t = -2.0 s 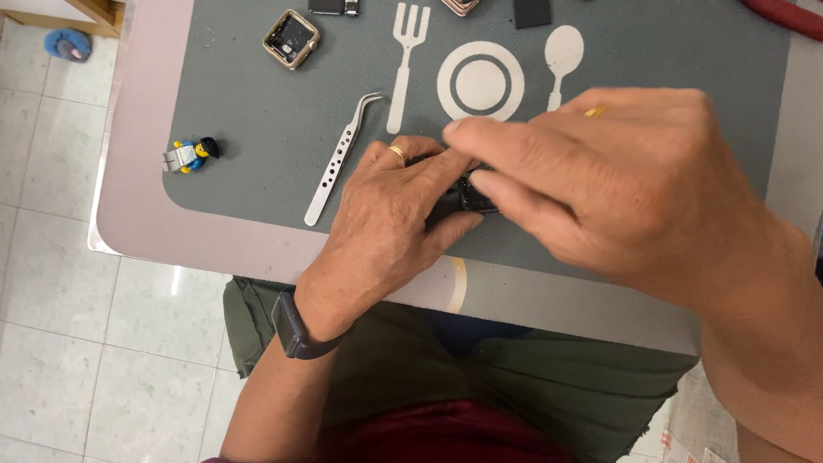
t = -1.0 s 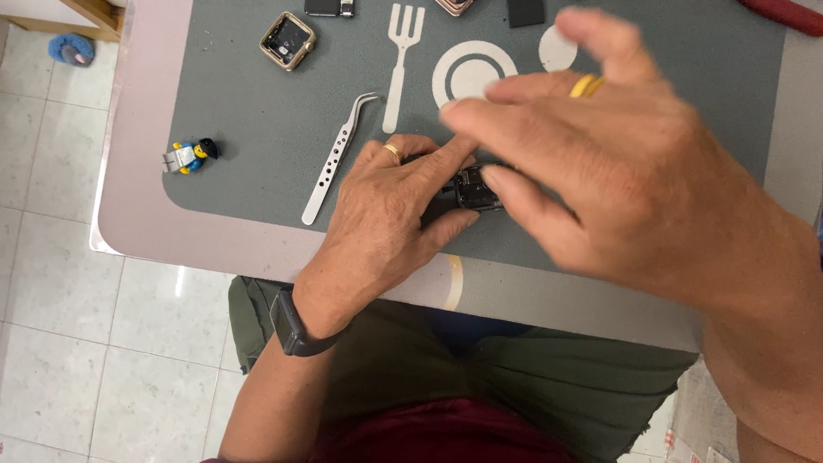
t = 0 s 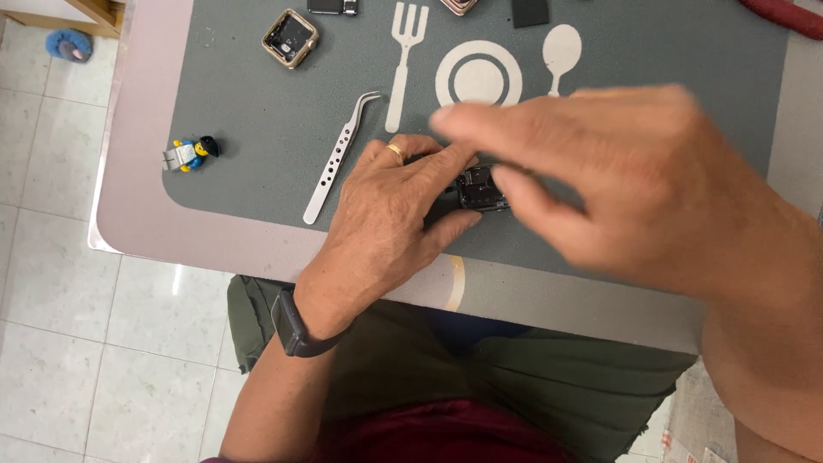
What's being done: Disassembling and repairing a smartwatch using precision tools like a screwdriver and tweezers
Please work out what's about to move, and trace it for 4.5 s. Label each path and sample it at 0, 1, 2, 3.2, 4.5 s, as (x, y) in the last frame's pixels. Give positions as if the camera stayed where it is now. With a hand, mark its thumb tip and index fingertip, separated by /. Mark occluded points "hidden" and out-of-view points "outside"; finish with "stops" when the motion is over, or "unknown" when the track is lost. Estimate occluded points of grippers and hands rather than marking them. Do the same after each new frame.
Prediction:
left hand: (474, 213)/(469, 151) (475, 210)/(470, 164) (476, 212)/(465, 168) (479, 209)/(468, 163) (477, 211)/(473, 157)
right hand: (512, 141)/(457, 130) (508, 145)/(442, 140) (505, 152)/(444, 145) (505, 153)/(435, 147) (521, 167)/(488, 181)

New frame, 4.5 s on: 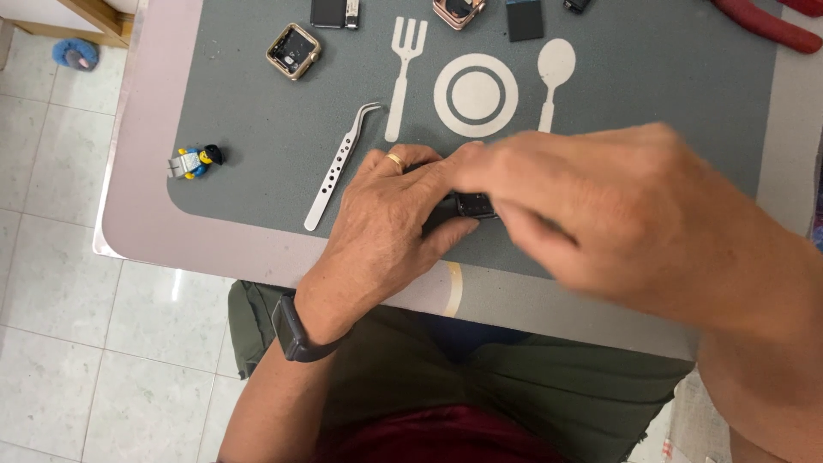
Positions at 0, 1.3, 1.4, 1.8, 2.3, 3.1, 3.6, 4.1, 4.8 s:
left hand: (473, 220)/(469, 167) (480, 209)/(455, 191) (480, 210)/(454, 191) (479, 213)/(473, 161) (475, 214)/(474, 172) (475, 221)/(481, 150) (478, 218)/(481, 156) (476, 217)/(484, 149) (475, 218)/(478, 151)
right hand: (514, 177)/(483, 191) (524, 164)/(443, 159) (491, 149)/(497, 175) (501, 158)/(506, 170) (505, 154)/(433, 138) (508, 144)/(462, 134) (503, 142)/(462, 131) (510, 149)/(460, 126) (500, 139)/(463, 129)

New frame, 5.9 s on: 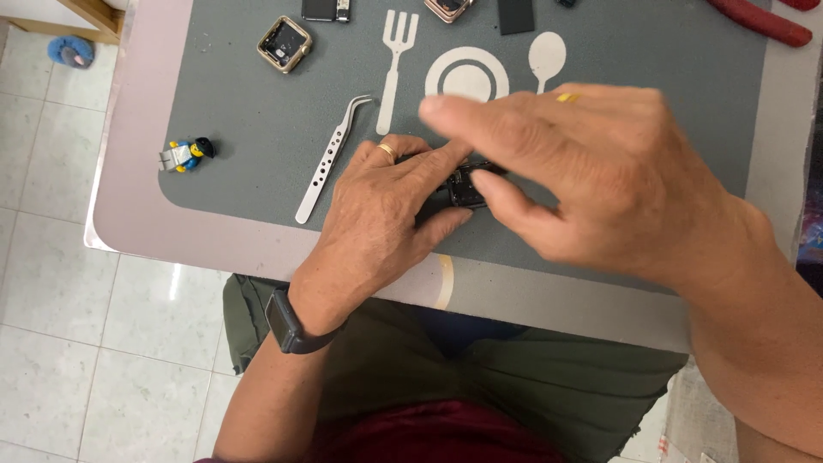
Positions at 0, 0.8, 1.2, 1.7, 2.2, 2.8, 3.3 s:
right hand: (481, 140)/(450, 109) (495, 145)/(448, 127) (484, 138)/(454, 130) (504, 145)/(456, 137) (499, 131)/(472, 141) (500, 136)/(462, 124) (499, 137)/(452, 122)

